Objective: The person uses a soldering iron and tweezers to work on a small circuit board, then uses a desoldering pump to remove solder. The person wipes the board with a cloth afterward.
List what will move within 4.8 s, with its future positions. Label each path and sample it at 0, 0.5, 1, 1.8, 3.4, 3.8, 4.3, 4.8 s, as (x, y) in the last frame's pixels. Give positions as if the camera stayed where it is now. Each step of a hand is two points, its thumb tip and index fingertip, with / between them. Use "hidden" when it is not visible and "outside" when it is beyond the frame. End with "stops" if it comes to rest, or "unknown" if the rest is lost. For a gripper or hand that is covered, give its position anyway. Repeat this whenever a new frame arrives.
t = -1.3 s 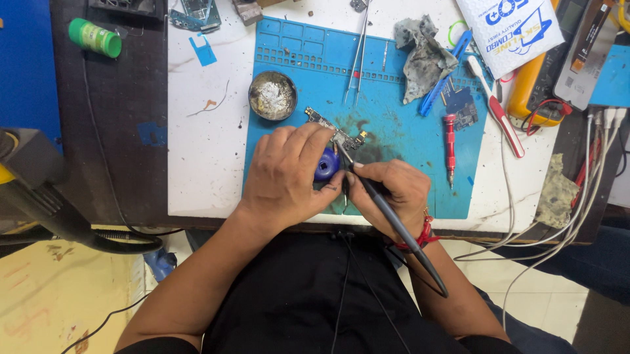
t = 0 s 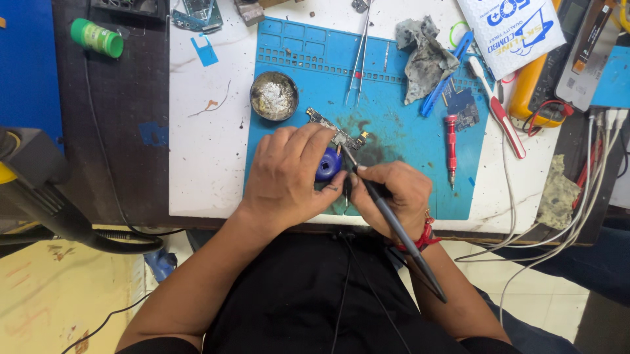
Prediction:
grey and black soldering iron: (386, 210) (383, 209) (383, 206) (422, 206) hidden hidden hidden hidden
blue desoldering wick spool: (327, 165) (326, 166) (326, 166) (316, 170) (269, 137) stops
stained grey cloth: (425, 59) (425, 59) (425, 59) (425, 59) (425, 59) (412, 38) (427, 34) (405, 158)
left hand: (340, 177)/(330, 130) (340, 177)/(331, 130) (340, 177)/(331, 130) (328, 184)/(321, 148) (241, 218)/(155, 183) (315, 231)/(305, 207) (327, 160)/(326, 114) (322, 167)/(329, 132)
right hand: (354, 177)/(364, 170) (354, 178)/(362, 169) (352, 178)/(361, 166) (392, 165)/(402, 159) unknown

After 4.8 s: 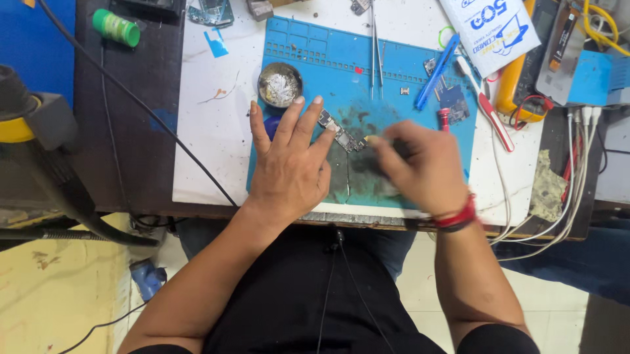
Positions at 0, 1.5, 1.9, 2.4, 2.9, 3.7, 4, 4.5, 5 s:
stained grey cloth: (399, 150) (409, 150) (419, 180) (345, 165) (342, 167) (344, 168) (352, 174) (345, 161) (341, 161)
right hand: (380, 147)/(383, 144) (397, 154)/(398, 150) (446, 164)/(439, 163) (353, 156)/(345, 140) (353, 163)/(341, 143) (354, 159)/(341, 144) (357, 167)/(353, 152) (356, 162)/(343, 139) (353, 173)/(340, 146)

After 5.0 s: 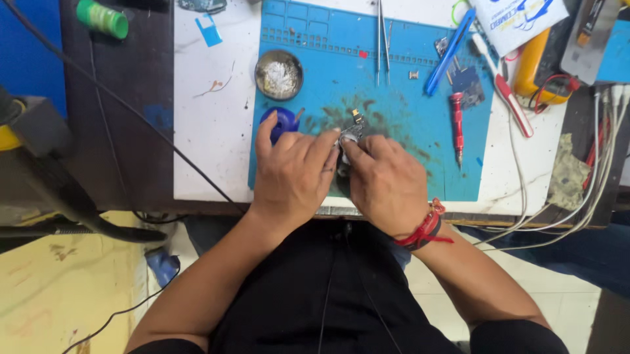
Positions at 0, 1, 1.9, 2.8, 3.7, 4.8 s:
stained grey cloth: (346, 155) (397, 172) (356, 162) (351, 153) (354, 153) (363, 159)
left hand: (335, 155)/(336, 133) (339, 155)/(337, 131) (344, 170)/(341, 152) (342, 171)/(339, 160) (341, 170)/(339, 159) (342, 170)/(340, 150)
right hand: (359, 168)/(345, 140) (403, 162)/(398, 156) (360, 154)/(349, 137) (359, 152)/(342, 136) (357, 161)/(345, 135) (378, 142)/(373, 134)

